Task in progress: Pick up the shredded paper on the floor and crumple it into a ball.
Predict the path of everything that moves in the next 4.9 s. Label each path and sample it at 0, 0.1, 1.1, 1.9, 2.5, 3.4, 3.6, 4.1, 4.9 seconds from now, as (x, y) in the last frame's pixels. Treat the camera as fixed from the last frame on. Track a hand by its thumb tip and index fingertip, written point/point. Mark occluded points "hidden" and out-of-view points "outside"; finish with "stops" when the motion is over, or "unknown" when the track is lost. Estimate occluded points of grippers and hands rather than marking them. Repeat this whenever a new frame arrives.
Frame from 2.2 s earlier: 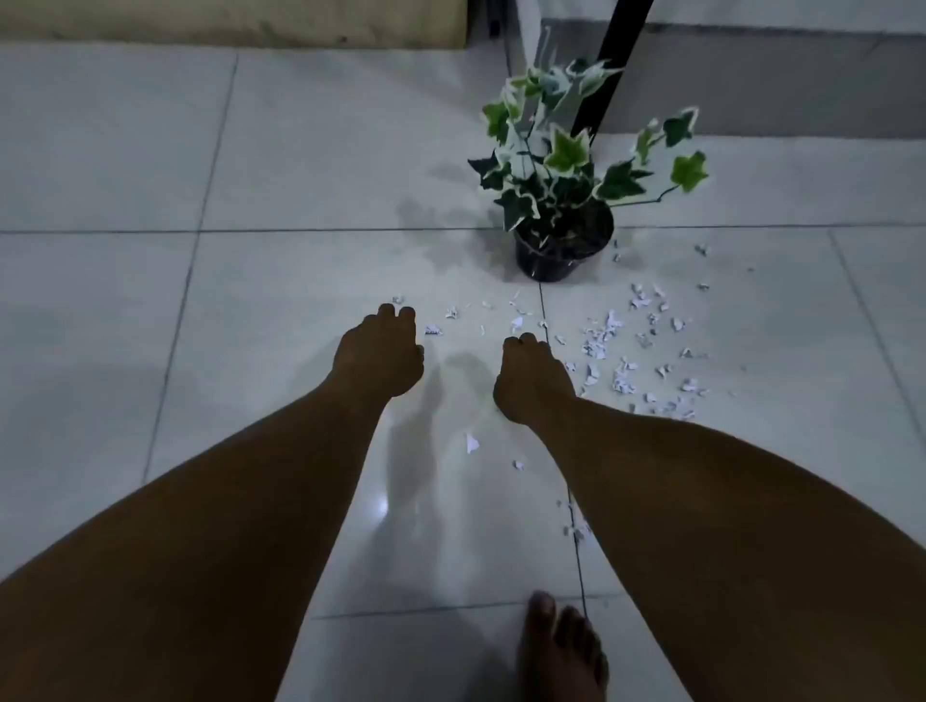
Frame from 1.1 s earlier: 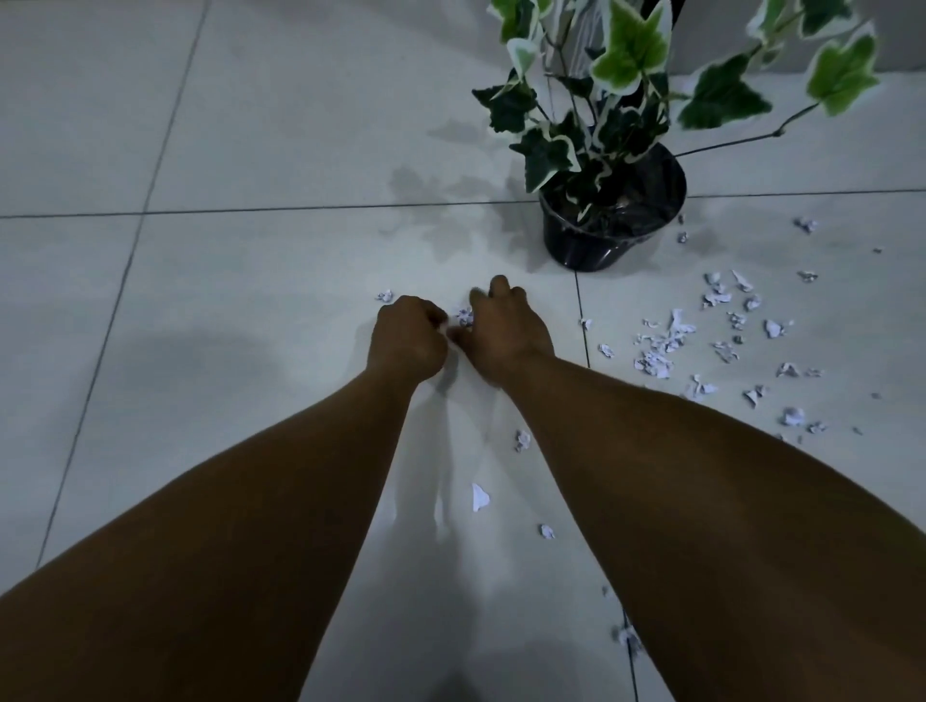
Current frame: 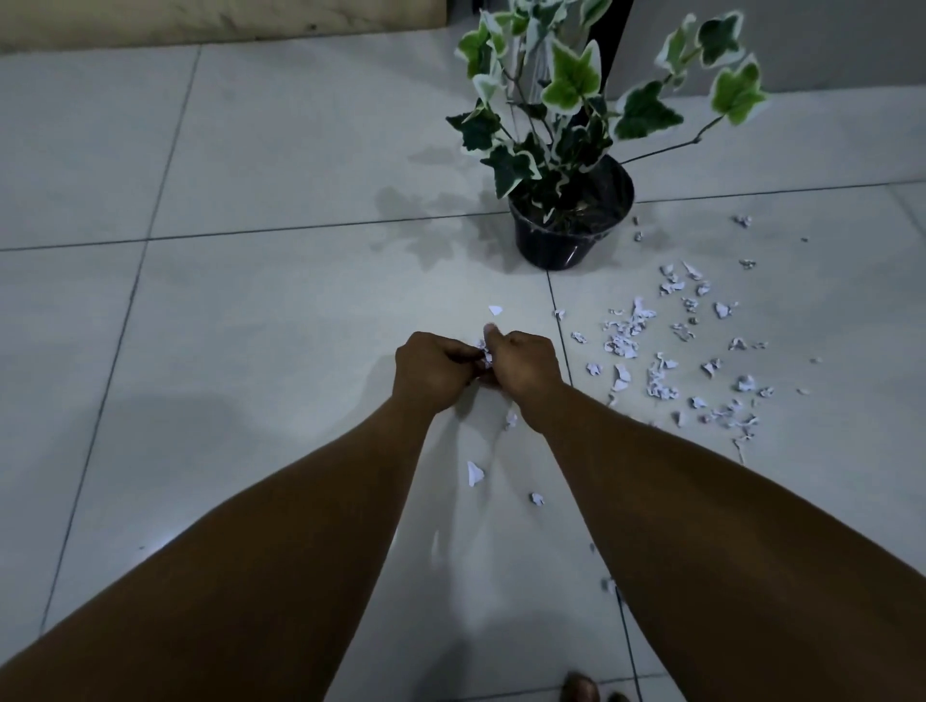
white shredded paper scraps: (485, 358) (489, 361) (512, 382) (526, 315) (514, 337) (591, 323) (562, 322) (599, 358) (574, 406)
left hand: (479, 364)/(483, 353) (487, 366)/(485, 354) (498, 372)/(489, 346) (457, 369)/(468, 366) (465, 366)/(465, 355) (518, 360)/(508, 332) (522, 361)/(506, 318) (520, 372)/(519, 348) (573, 400)/(583, 399)
right hand: (491, 331)/(485, 359) (488, 346)/(487, 360) (513, 367)/(499, 367) (524, 305)/(514, 328) (514, 330)/(515, 335) (579, 314)/(607, 315) (550, 317)/(576, 308) (595, 341)/(588, 361) (575, 377)/(566, 390)

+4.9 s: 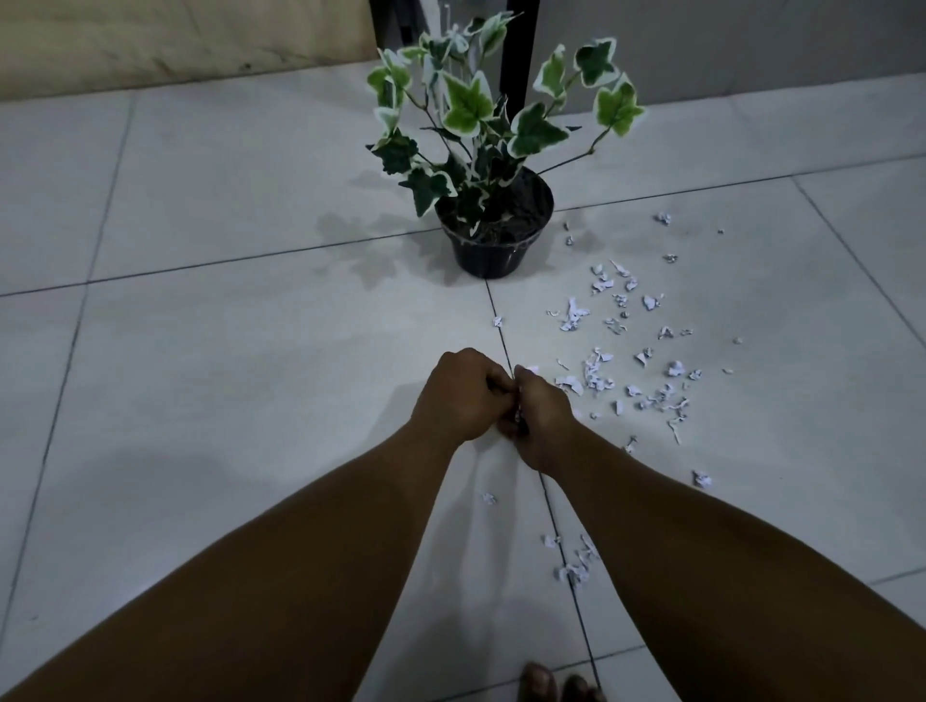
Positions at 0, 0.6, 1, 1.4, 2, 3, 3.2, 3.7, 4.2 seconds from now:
white shredded paper scraps: (517, 405) (520, 403) (505, 335) (487, 356) (472, 378) (523, 409) (519, 413) (508, 401) (492, 406)
left hand: (508, 400)/(518, 397) (460, 391)/(467, 387) (461, 389)/(454, 356) (451, 392)/(472, 370) (436, 389)/(433, 358) (483, 420)/(485, 418) (472, 417)/(467, 392) (498, 401)/(486, 374) (449, 379)/(454, 363)
right hand: (514, 378)/(506, 391) (528, 351)/(513, 391) (504, 320)/(510, 313) (492, 360)/(485, 345) (465, 379)/(471, 373) (536, 369)/(518, 403) (528, 376)/(508, 406) (514, 368)/(498, 390) (485, 397)/(489, 395)

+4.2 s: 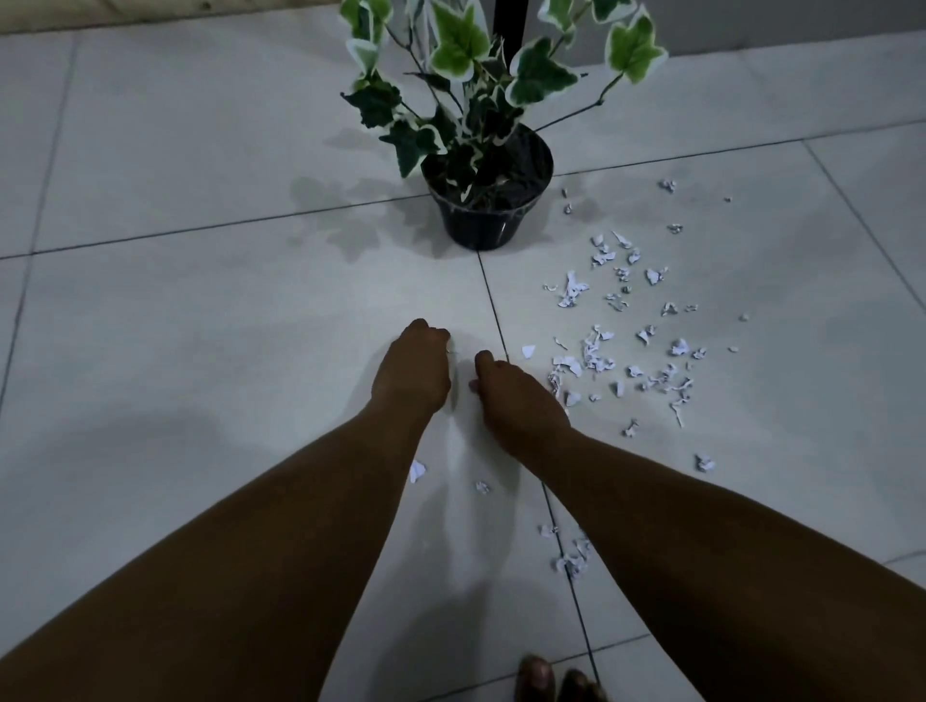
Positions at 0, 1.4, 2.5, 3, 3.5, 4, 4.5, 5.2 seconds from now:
white shredded paper scraps: (485, 388) (472, 418) (511, 442) (596, 453) (708, 519) (637, 510) (641, 501) (629, 494)
left hand: (437, 359)/(443, 342) (438, 483)/(430, 443) (504, 441)/(498, 441) (516, 441)/(532, 437) (558, 591)/(558, 495) (596, 566)/(604, 524) (623, 500)/(615, 485) (621, 505)/(625, 484)
right hand: (477, 378)/(481, 376) (448, 383)/(480, 434) (528, 407)/(509, 446) (613, 396)/(579, 435) (706, 513)/(713, 515) (633, 503)/(648, 481) (658, 488)/(641, 494) (631, 447)/(615, 490)

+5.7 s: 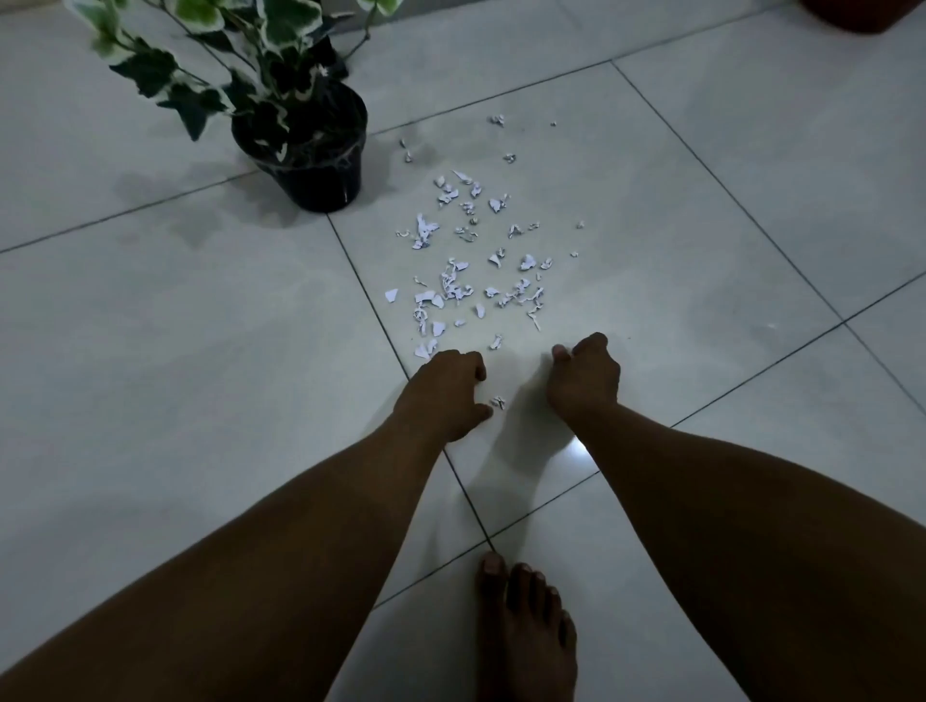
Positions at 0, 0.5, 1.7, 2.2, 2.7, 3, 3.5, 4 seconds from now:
white shredded paper scraps: (569, 362) (549, 375) (481, 345) (501, 301) (479, 299) (474, 327) (474, 351) (466, 354)
left hand: (492, 411)/(479, 379) (495, 402)/(490, 401) (468, 360)/(479, 348) (453, 340)/(426, 281) (453, 313)/(448, 308) (462, 326)/(476, 308) (470, 342)/(461, 326) (461, 344)/(472, 337)
right hand: (566, 348)/(579, 352) (547, 361)/(554, 366) (490, 333)/(476, 349) (499, 281)/(493, 299) (476, 291)/(479, 303) (481, 294)/(468, 309) (473, 319)/(462, 327) (468, 322)/(459, 336)

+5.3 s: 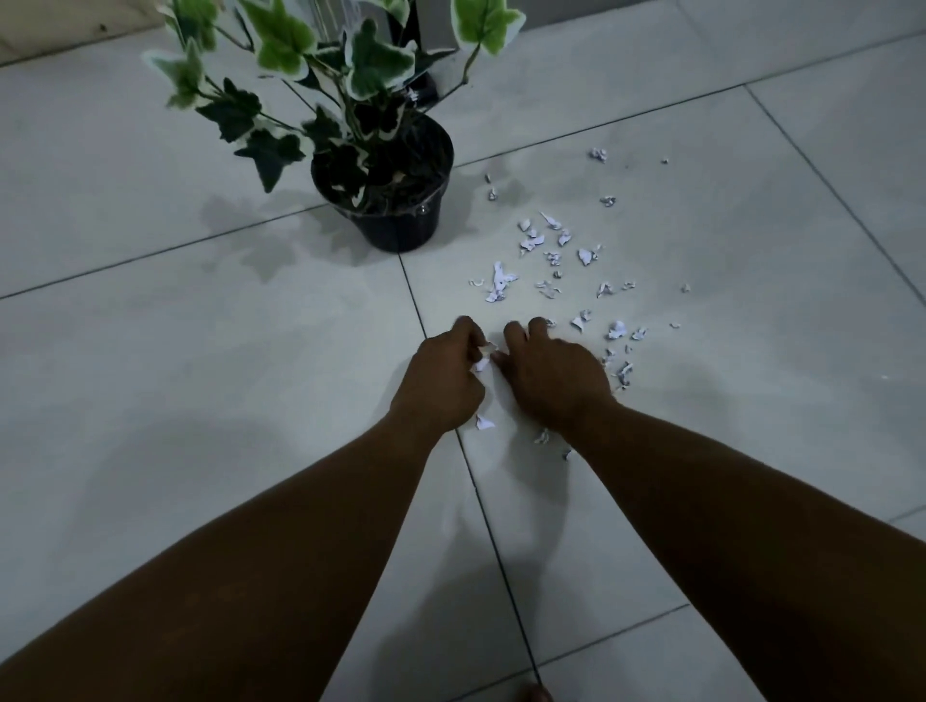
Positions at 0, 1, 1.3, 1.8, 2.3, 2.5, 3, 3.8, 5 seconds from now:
white shredded paper scraps: (501, 360) (549, 419) (579, 396) (528, 382) (558, 384) (554, 434) (563, 460) (563, 443) (550, 429)
left hand: (462, 380)/(481, 352) (485, 420)/(506, 422) (480, 442)/(472, 420) (489, 405)/(478, 370) (510, 414)/(515, 410) (551, 425)/(547, 412) (539, 483)/(521, 446) (489, 444)/(493, 437) (495, 439)/(499, 408)
right hand: (501, 351)/(518, 337) (541, 396)/(534, 404) (595, 382)/(580, 402) (513, 371)/(534, 371) (553, 381)/(539, 381) (559, 388)/(538, 409) (561, 398)/(554, 428) (552, 431)/(570, 436) (558, 431)/(556, 414)

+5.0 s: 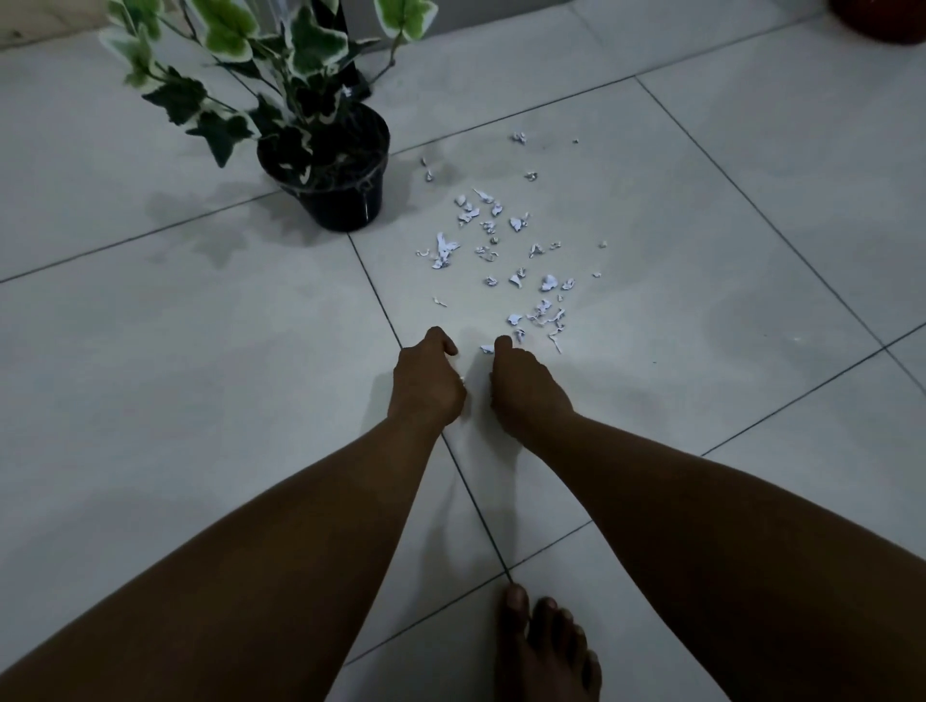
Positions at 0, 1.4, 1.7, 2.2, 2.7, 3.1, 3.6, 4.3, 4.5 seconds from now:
white shredded paper scraps: (499, 371) (544, 388) (530, 363) (532, 324) (539, 288) (569, 236) (604, 212) (487, 216) (477, 231)
left hand: (452, 383)/(453, 355) (512, 401)/(520, 389) (488, 380)/(505, 378) (493, 325)/(484, 319) (500, 273)/(491, 255) (499, 215)/(492, 218) (467, 234)/(437, 216) (451, 213)/(453, 224) (458, 199)/(461, 206)
right hand: (506, 370)/(504, 357) (551, 326)/(544, 370) (548, 313)/(529, 348) (517, 319)/(543, 293) (531, 284)/(514, 280) (553, 242)/(562, 250) (603, 198)/(597, 221) (476, 219)/(502, 200) (464, 238)/(474, 193)

